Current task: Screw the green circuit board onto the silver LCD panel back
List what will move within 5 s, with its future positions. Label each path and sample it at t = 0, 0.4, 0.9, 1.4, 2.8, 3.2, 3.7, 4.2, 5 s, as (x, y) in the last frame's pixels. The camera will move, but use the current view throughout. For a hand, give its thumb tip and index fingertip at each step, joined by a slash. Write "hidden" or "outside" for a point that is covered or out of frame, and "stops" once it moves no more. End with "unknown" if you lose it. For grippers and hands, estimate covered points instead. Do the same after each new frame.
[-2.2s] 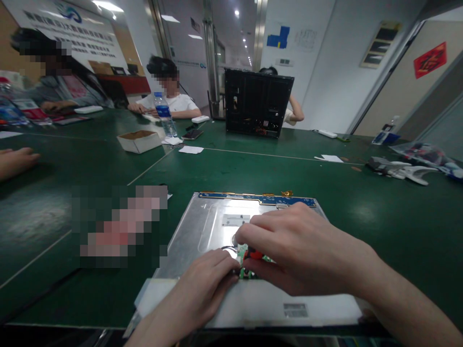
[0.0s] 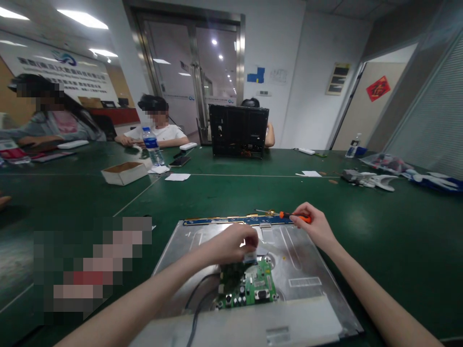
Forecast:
orange and black screwdriver: (291, 216) (292, 216) (292, 216) (294, 215) (290, 220) (291, 232) (286, 233) (283, 232) (280, 232)
left hand: (251, 249)/(253, 252) (266, 260)/(268, 264) (266, 257)/(270, 260) (269, 263)/(271, 263) stops
right hand: (289, 216)/(296, 217) (289, 216)/(296, 217) (290, 217)/(298, 217) (295, 216)/(302, 213) (288, 208)/(297, 194) (288, 232)/(299, 209) (283, 234)/(291, 210) (279, 235)/(286, 210) (278, 238)/(283, 210)

